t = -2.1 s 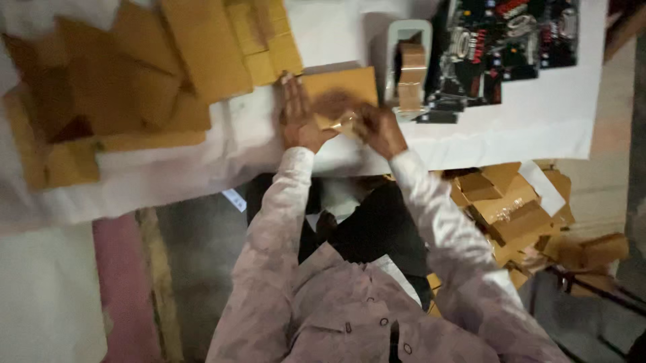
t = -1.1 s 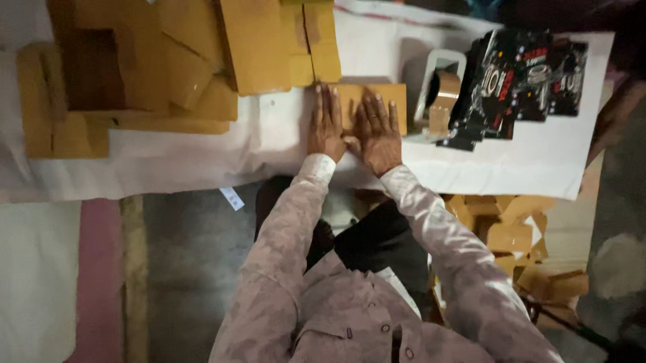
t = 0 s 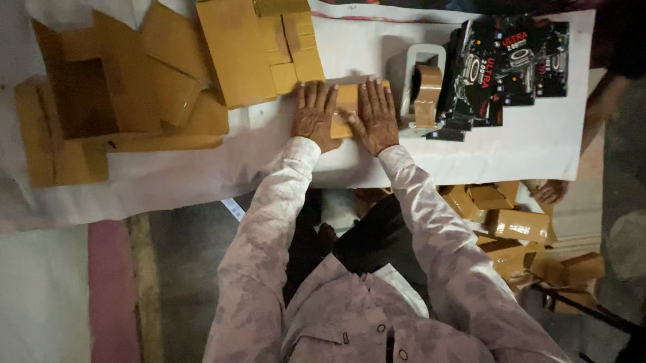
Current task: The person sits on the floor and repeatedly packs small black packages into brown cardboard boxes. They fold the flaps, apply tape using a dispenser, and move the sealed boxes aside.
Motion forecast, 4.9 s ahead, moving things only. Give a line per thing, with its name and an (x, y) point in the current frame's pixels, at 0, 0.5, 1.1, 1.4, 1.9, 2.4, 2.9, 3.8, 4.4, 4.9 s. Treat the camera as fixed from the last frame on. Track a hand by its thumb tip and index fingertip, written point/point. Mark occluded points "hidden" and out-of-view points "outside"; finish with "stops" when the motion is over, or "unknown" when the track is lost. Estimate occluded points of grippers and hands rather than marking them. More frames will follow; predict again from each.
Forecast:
taped brown cardboard box: (347, 110) (348, 136) (359, 137) (344, 152) (337, 134) (329, 136) (330, 134) (334, 128) (333, 132) (336, 136)
left hand: (343, 146)/(334, 89) (344, 171)/(317, 127) (345, 163)/(334, 132) (373, 136)/(367, 106) (302, 119)/(295, 113) (300, 121)/(293, 119) (299, 121)/(294, 120) (347, 110)/(323, 84) (297, 109)/(295, 103) (295, 122)/(292, 108)
right hand: (345, 117)/(364, 84) (322, 110)/(342, 76) (349, 183)/(360, 153) (357, 192)/(353, 170) (370, 125)/(385, 106) (342, 106)/(358, 91) (346, 110)/(359, 93) (346, 138)/(364, 115) (363, 173)/(378, 156) (318, 141)/(331, 112)

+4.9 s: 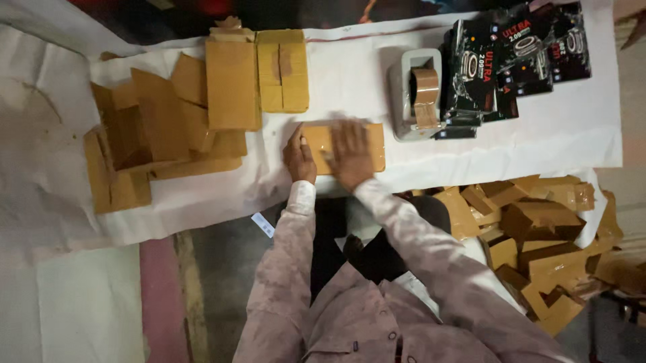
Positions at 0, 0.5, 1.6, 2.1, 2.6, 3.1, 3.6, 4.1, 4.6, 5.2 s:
taped brown cardboard box: (342, 148) (342, 151) (333, 143) (345, 138) (406, 190) (515, 229) (570, 235) (552, 248) stops
left hand: (303, 141)/(299, 128) (303, 139)/(300, 132) (321, 157)/(304, 156) (328, 153)/(316, 154) (369, 202)/(362, 200) (367, 212)/(363, 209) (361, 222)/(357, 217) (337, 194)/(338, 192) (307, 169)/(298, 162) (291, 157)/(283, 158)
right hand: (324, 155)/(333, 127) (345, 131)/(357, 128) (353, 112)/(366, 107) (341, 176)/(354, 168) (437, 215)/(437, 204) (523, 240)/(516, 236) (575, 233)/(570, 231) (463, 225)/(459, 219) (452, 213)/(448, 209) (322, 164)/(316, 155)

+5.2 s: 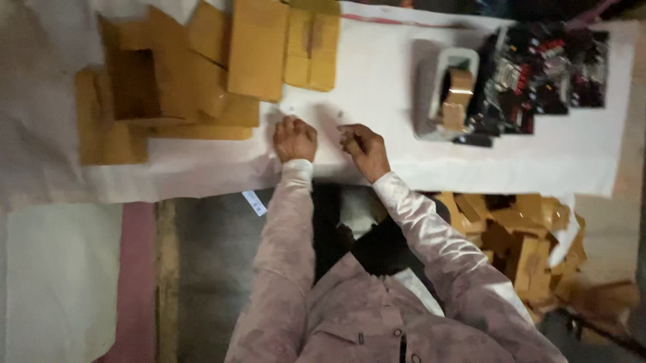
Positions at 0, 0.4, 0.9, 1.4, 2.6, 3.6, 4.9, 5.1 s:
brown cardboard box with folding flaps: (141, 81) (141, 81) (141, 81) (141, 81) (207, 88) (387, 115) (369, 126) (369, 123)
slim brown cardboard carton: (257, 50) (262, 47) (270, 56) (360, 97) (373, 53) stops
black ULTRA package: (511, 83) (511, 83) (511, 83) (511, 83) (511, 83) (511, 83) (526, 76) (552, 85)
left hand: (310, 128)/(301, 128) (309, 130)/(296, 123) (307, 125)/(298, 120) (307, 128)/(297, 126) (309, 128)/(302, 126) (355, 136)/(357, 125) (389, 157)/(367, 96) (387, 156)/(365, 95)
right hand: (347, 141)/(342, 130) (270, 91)/(277, 93) (277, 95)/(281, 94) (367, 140)/(366, 138) (242, 123)/(239, 113) (433, 134)/(436, 128) (479, 106)/(540, 103) (510, 110)/(559, 105)

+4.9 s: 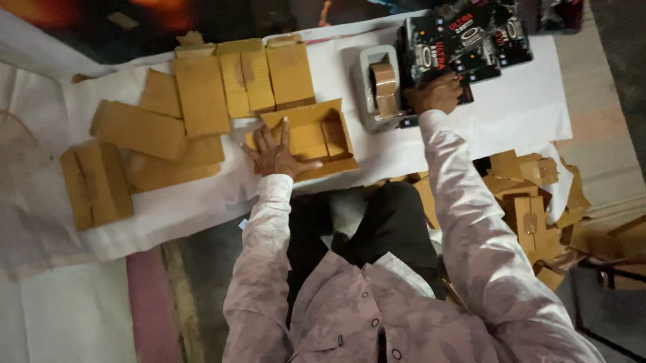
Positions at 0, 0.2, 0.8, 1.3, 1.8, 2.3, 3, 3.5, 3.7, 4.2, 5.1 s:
brown cardboard box with folding flaps: (306, 141) (303, 140) (303, 143) (300, 146) (303, 140) (302, 153) (306, 146) (303, 152) (307, 148) (315, 141) (315, 128)
black ULTRA package: (428, 55) (448, 58) (313, 146) (308, 145) (310, 139) (308, 157) (304, 150) (302, 150) hidden hidden hidden
left hand: (321, 168)/(283, 118) (319, 168)/(280, 118) (312, 172)/(284, 116) (301, 167)/(284, 127) (306, 165)/(281, 121) (305, 170)/(278, 128) (295, 152)/(283, 151) (312, 160)/(284, 121) (321, 165)/(299, 125) (343, 169)/(329, 123) (374, 124)/(333, 94)
right hand: (404, 92)/(458, 74) (427, 90)/(472, 71) (339, 154)/(318, 115) (334, 162)/(321, 107) (348, 135)/(350, 121) (343, 148)/(347, 139) (318, 142)/(318, 129) (334, 149)/(351, 135) (338, 143)/(346, 132) (391, 123)/(395, 117) (389, 120)/(390, 124)

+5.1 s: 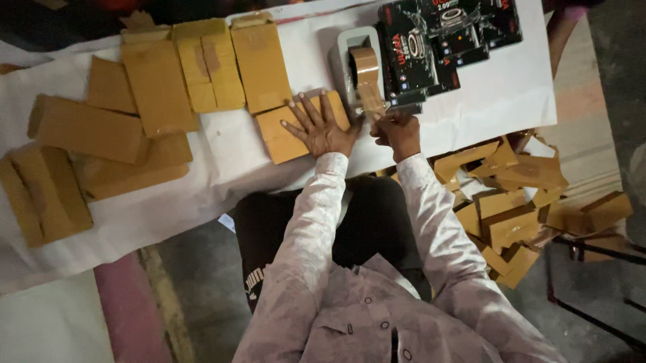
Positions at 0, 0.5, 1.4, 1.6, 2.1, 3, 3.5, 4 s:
brown cardboard box with folding flaps: (303, 127) (302, 127) (291, 137) stops
strip of brown tape: (372, 101) (373, 106) (302, 137) (293, 136) (299, 134) (294, 133) (300, 134) hidden
left hand: (363, 123)/(321, 92) (367, 118)/(325, 85) (293, 174)/(268, 128) (292, 171)/(266, 131) (287, 166)/(274, 129) (288, 165)/(267, 128) (288, 160)/(275, 127) (285, 164)/(285, 130)
right hand: (378, 119)/(379, 123) (375, 126)/(379, 130) (305, 145)/(317, 122) (300, 143)/(313, 115) (294, 134)/(320, 115) (301, 137)/(329, 106) (299, 135)/(333, 113) (300, 132)/(339, 107)

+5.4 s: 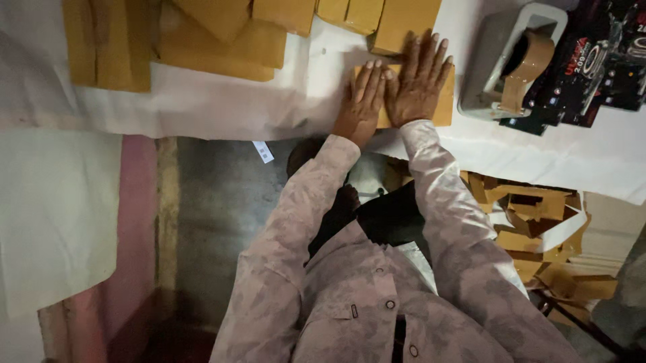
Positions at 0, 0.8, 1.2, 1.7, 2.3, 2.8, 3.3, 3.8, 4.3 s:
brown cardboard box with folding flaps: (402, 96) (404, 99) (403, 98) (405, 93) (397, 89) (411, 99) (424, 105) (390, 137) (409, 104)
strip of brown tape: hidden hidden (403, 94) (404, 91) (397, 87) (410, 101) (430, 91) hidden hidden
left hand: (373, 101)/(381, 73) (403, 81)/(389, 45) (400, 71)/(382, 56) (398, 67)/(384, 51) (366, 58)/(356, 45) (378, 110)/(356, 52) (374, 126)/(404, 78) (379, 108)/(359, 84) (384, 84)/(379, 62)
right hand: (388, 70)/(421, 39) (415, 73)/(445, 62) (417, 73)/(439, 68) (422, 67)/(442, 66) (408, 66)/(449, 61) (461, 117)/(464, 107) (438, 138)/(480, 108) (418, 96)/(431, 91) (405, 79)/(424, 65)

